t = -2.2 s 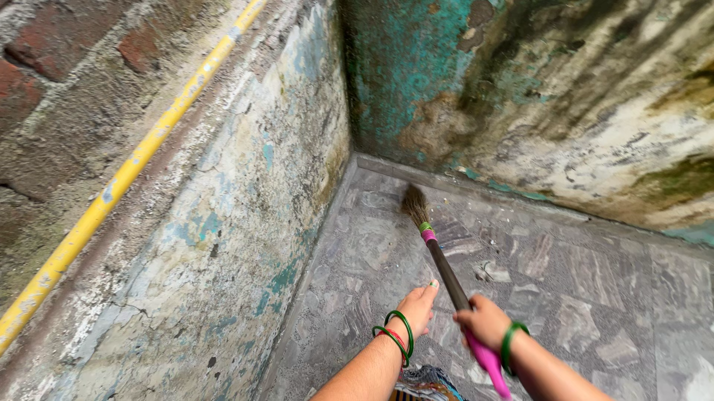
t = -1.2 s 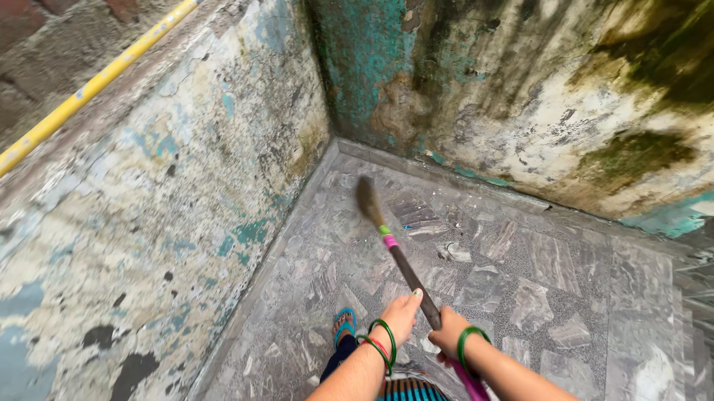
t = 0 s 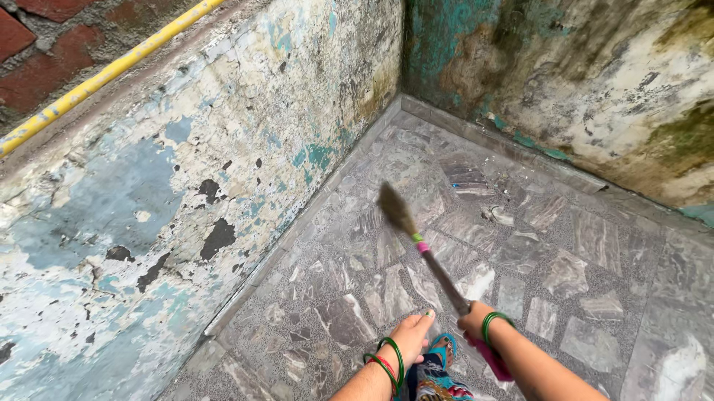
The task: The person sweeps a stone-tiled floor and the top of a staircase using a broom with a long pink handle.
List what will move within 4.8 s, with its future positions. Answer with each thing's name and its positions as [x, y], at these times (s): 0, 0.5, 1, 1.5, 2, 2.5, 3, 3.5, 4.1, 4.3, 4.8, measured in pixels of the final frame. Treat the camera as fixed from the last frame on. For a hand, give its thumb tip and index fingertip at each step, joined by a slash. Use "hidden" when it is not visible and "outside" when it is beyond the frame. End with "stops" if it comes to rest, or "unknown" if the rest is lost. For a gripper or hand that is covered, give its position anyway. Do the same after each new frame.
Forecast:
grass broom with pink handle: [442, 277] [410, 298] [499, 312] [500, 368] outside outside outside [642, 399] outside [485, 338] [549, 394]
left hand: [432, 312]/[429, 320] [451, 324]/[447, 336] [470, 353]/[450, 345] outside outside outside outside outside [524, 377]/[506, 385] [473, 333]/[463, 341] outside/[518, 400]
right hand: [461, 324]/[466, 320] [449, 358]/[451, 331] [518, 373]/[525, 361] outside outside outside outside outside [496, 363]/[488, 357] [449, 323]/[443, 317] [504, 385]/[497, 378]

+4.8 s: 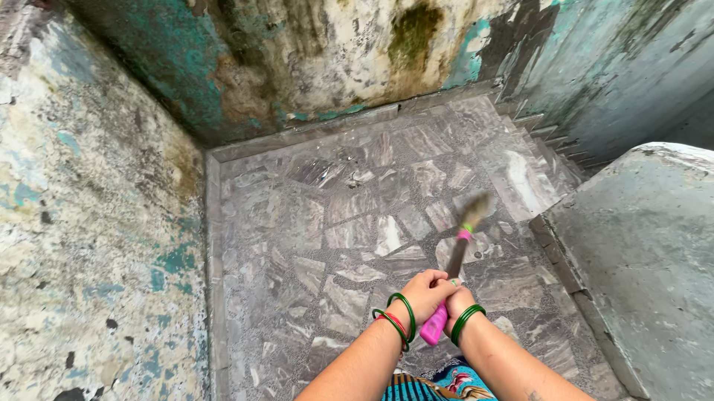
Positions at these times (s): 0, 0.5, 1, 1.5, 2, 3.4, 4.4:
grass broom with pink handle: [457, 256] [446, 238] [447, 245] [490, 297] [489, 289] [482, 280] [484, 354]
left hand: [456, 285]/[447, 279] [459, 252]/[447, 256] [479, 255]/[460, 261] [487, 314]/[475, 317] [500, 309]/[484, 312] [528, 294]/[504, 297] [557, 318]/[533, 322]
right hand: [438, 280]/[431, 281] [437, 253]/[431, 256] [446, 262]/[439, 267] [461, 294]/[448, 290] [469, 299]/[461, 301] [490, 295]/[487, 301] [556, 351]/[533, 329]

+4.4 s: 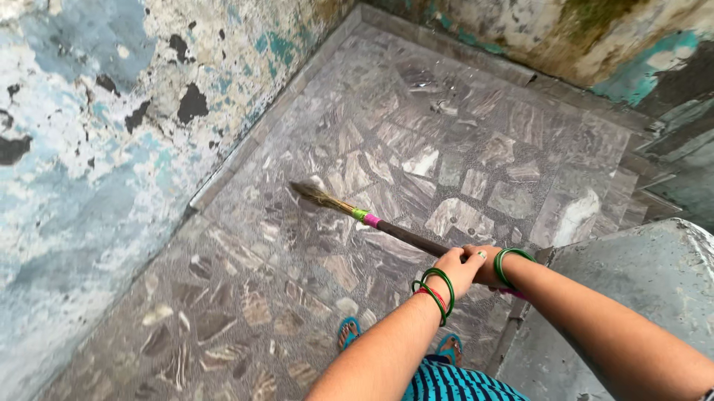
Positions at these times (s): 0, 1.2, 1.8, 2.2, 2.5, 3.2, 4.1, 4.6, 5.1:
grass broom with pink handle: [411, 238] [511, 231] [518, 226] [500, 228] [526, 220] [413, 233] [460, 175] [529, 193] [529, 202]
left hand: [483, 253]/[467, 256] [532, 273]/[498, 248] [528, 269]/[495, 243] [514, 240]/[484, 220] [517, 245]/[489, 224] [464, 223]/[440, 209] [483, 195]/[466, 188] [495, 194]/[475, 187] [507, 199]/[489, 191]
right hand: [460, 275]/[462, 259] [538, 275]/[544, 257] [553, 266]/[551, 255] [558, 265]/[551, 253] [557, 263]/[559, 252] [468, 259]/[468, 252] [484, 212]/[490, 205] [541, 234]/[548, 232] [534, 240]/[542, 236]

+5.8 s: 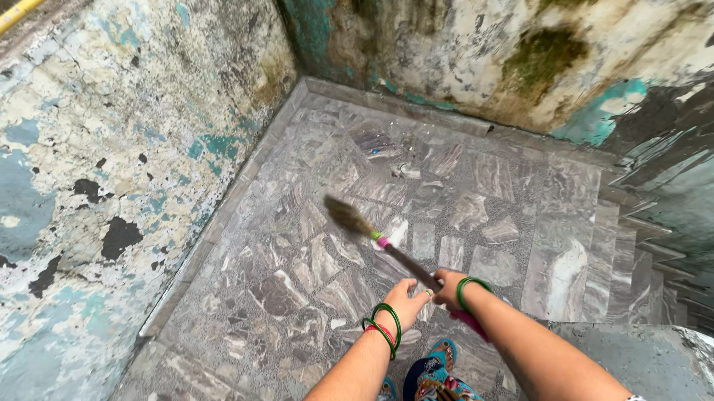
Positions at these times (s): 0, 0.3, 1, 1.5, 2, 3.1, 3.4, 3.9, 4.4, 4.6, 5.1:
grass broom with pink handle: [408, 264] [462, 244] [483, 231] [408, 212] [446, 201] [377, 178] [385, 182] [374, 155] [337, 129] [340, 114] [331, 102]
left hand: [430, 293]/[412, 280] [437, 286]/[419, 275] [453, 265]/[436, 253] [419, 224]/[405, 218] [421, 211]/[407, 208] [393, 201]/[379, 196] [382, 198]/[369, 194] [389, 187]/[374, 186] [343, 139]/[345, 148] [343, 128]/[347, 136] [334, 154]/[344, 159]
right hand: [434, 300]/[432, 281] [476, 284]/[480, 264] [487, 273]/[497, 264] [428, 244]/[433, 230] [447, 242]/[458, 235] [393, 218]/[401, 201] [395, 212]/[400, 206] [388, 195]/[392, 187] [344, 150]/[352, 149] [349, 140]/[358, 133] [335, 127]/[339, 125]

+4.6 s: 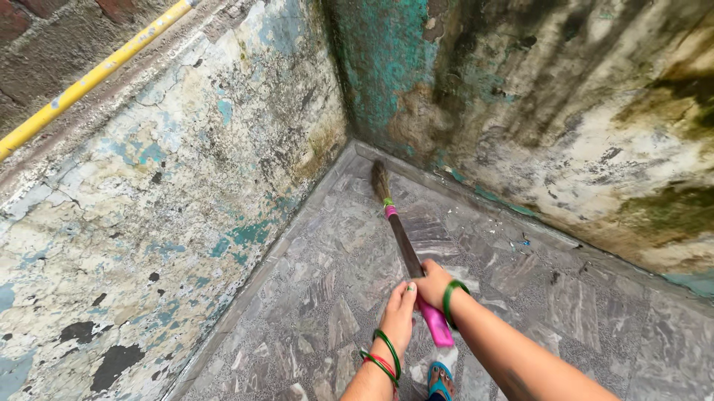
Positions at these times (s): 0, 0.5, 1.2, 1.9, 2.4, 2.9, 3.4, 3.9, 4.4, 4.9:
grass broom with pink handle: [403, 241] [399, 245] [397, 254] [485, 303] [476, 273] [491, 297] [557, 313] [574, 296] [577, 296] [569, 294]
left hand: [410, 288]/[410, 284] [391, 310]/[400, 307] [358, 321]/[380, 319] [432, 319]/[442, 314] [424, 344]/[436, 337] [449, 335]/[455, 327] [461, 312]/[456, 295] [499, 323]/[478, 297] [509, 316]/[482, 290] [507, 324]/[481, 299]
right hand: [410, 280]/[420, 266] [399, 285]/[404, 275] [387, 292]/[394, 288] [479, 334]/[477, 338] [480, 295]/[479, 303] [502, 349]/[507, 330] [614, 396]/[603, 350] [637, 359]/[615, 323] [645, 367]/[621, 321] [634, 368]/[612, 320]

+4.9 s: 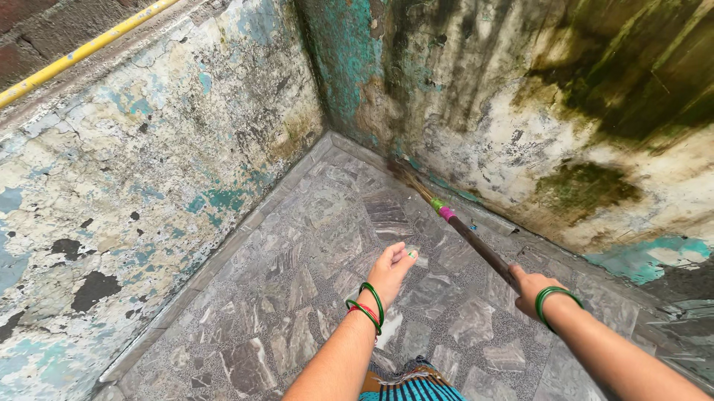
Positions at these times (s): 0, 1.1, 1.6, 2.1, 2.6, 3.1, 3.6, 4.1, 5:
grass broom with pink handle: [480, 245] [395, 233] [378, 263] [367, 308] [364, 300] [351, 347] [427, 321] [349, 294] [343, 234]
left hand: [414, 256]/[403, 244] [363, 262]/[359, 252] [336, 269]/[334, 260] [336, 293]/[333, 284] [359, 308]/[356, 295] [378, 345]/[370, 330] [397, 357]/[387, 335] [376, 322]/[368, 305] [343, 258]/[343, 254]
right hand: [523, 301]/[512, 266] [407, 260]/[405, 265] [380, 307]/[387, 291] [389, 354]/[389, 328] [384, 352]/[388, 324] [393, 396]/[387, 361] [440, 368]/[448, 359] [370, 331]/[373, 325] [354, 269]/[365, 258]

